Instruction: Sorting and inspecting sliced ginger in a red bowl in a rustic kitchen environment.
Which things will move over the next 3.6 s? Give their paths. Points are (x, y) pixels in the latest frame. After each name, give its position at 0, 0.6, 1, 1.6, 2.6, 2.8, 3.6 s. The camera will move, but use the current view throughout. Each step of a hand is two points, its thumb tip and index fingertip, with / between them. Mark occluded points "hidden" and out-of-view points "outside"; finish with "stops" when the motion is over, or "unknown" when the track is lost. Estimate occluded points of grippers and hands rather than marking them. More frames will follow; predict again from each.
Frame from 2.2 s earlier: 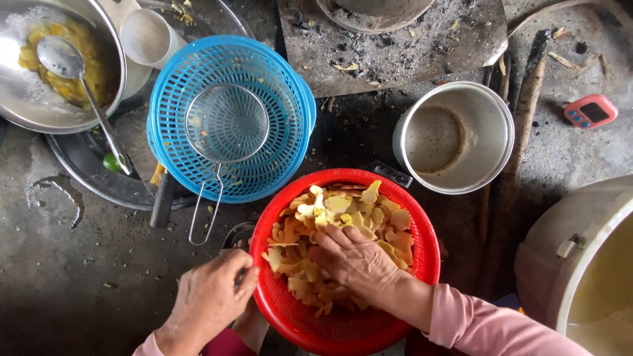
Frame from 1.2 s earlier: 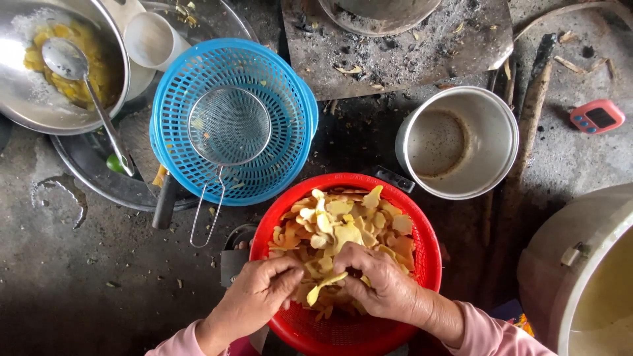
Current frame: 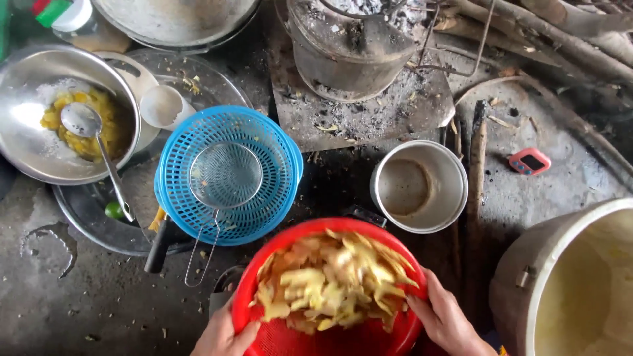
pile of sliced ginger: (331, 282) (322, 290) (319, 290) (326, 283) (329, 277) (323, 280) (329, 277)
left hand: (254, 328)/(257, 287) (249, 322)/(256, 294) (248, 327)/(257, 297) (259, 320)/(259, 293) (274, 301)/(274, 289) (277, 286)/(281, 276) (283, 304)/(286, 294)
right hand: (408, 306)/(408, 275) (408, 322)/(402, 275) (408, 308)/(405, 271) (406, 300)/(406, 266) (342, 332)/(330, 324) (354, 283)/(337, 269) (350, 317)/(338, 306)

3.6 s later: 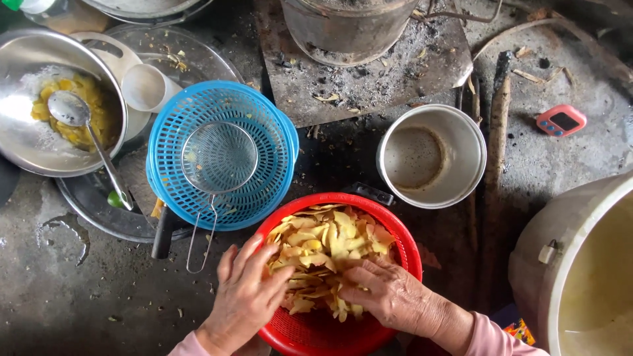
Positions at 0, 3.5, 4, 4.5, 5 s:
pile of sliced ginger: (330, 259) (335, 256) (335, 256) (331, 259) (358, 316)
right hand: (355, 299)/(342, 288) (390, 219)/(370, 200) (363, 206)/(365, 201) (374, 245)/(370, 218) outside/(348, 345)

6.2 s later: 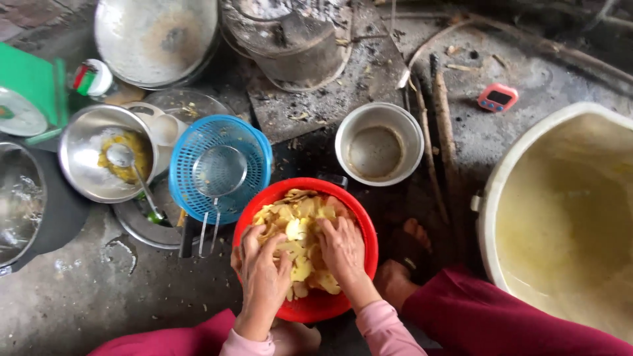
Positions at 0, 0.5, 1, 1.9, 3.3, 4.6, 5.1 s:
pile of sliced ginger: (305, 240) (300, 242) (293, 239) (288, 238) (288, 238) (311, 244) (302, 243)
ginger slice: hidden hidden (303, 241) (291, 268) (281, 273) hidden hidden
left hand: (285, 256)/(284, 237) (299, 250)/(295, 235) (290, 246)/(291, 242) (282, 280)/(286, 279) (277, 288)/(275, 280) (163, 281)/(150, 272) (246, 256)/(239, 245)
right hand: (322, 234)/(321, 221) (324, 238)/(322, 233) (311, 249)/(311, 230) (291, 275)/(284, 267) (276, 276)/(273, 278) (353, 240)/(348, 205) (326, 279)/(308, 257)

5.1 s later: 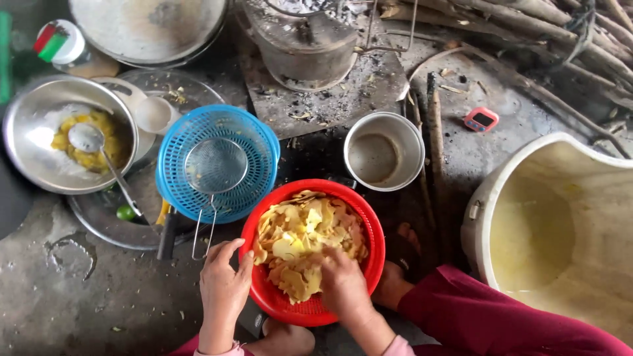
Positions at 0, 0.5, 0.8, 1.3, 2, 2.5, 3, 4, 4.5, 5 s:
ginger slice: hidden hidden hidden hidden (318, 262) (315, 279) (313, 282) (307, 291) (299, 299) (294, 307)
left hand: (250, 256)/(241, 244) (259, 253)/(246, 242) (262, 253)/(251, 240) (263, 254)/(251, 241) (312, 278)/(310, 256) (308, 292)/(310, 283) (307, 294)/(308, 289) (90, 310)/(86, 299) (290, 313)/(289, 296) (287, 315)/(288, 311)
right hand: (329, 279)/(312, 257) (337, 246)/(337, 233) (320, 254)/(323, 248) (350, 243)/(346, 238) (323, 270)/(319, 274) (325, 282)/(320, 278) (316, 286)/(314, 284) (314, 291)/(308, 288) (302, 302)/(304, 301) (298, 315)/(297, 309)

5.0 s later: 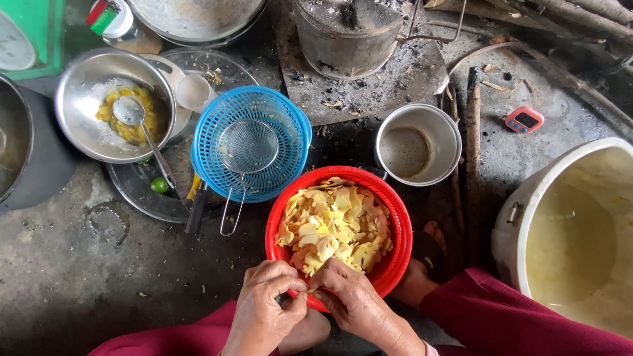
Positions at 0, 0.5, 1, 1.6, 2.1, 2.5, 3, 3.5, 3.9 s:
ginger slice: (311, 290) (320, 278) (316, 280) (313, 290) (319, 287) (312, 289) (318, 284) hidden hidden
left hand: (303, 297)/(304, 293) (288, 283)/(296, 286) (311, 292)/(308, 278) (307, 301)/(309, 300) (296, 292)/(302, 293) (304, 300)/(303, 299) (294, 288)/(301, 285) (293, 265)/(296, 264) (303, 272)/(309, 269)
right hand: (314, 297)/(314, 291) (327, 280)/(321, 275) (321, 285)/(318, 283) (320, 291)/(316, 291) (327, 285)/(320, 283) (316, 293)/(318, 290) (321, 287)/(321, 286) (357, 245)/(349, 223) (316, 270)/(314, 270)

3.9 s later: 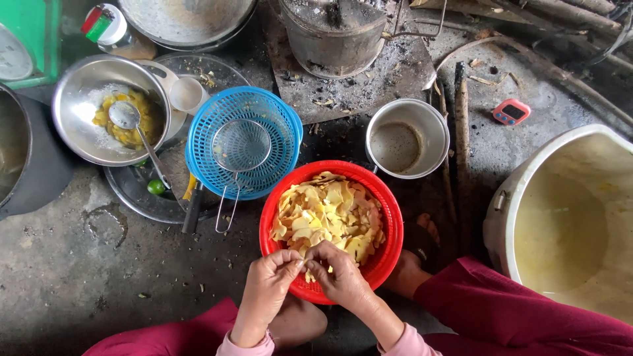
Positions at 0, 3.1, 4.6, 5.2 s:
left hand: (299, 267)/(305, 264) (215, 272)/(220, 256) (283, 256)/(261, 233) (285, 253)/(267, 235)
right hand: (311, 265)/(309, 264) (363, 233)/(363, 214) (385, 223)/(374, 213) (401, 210)/(405, 194)

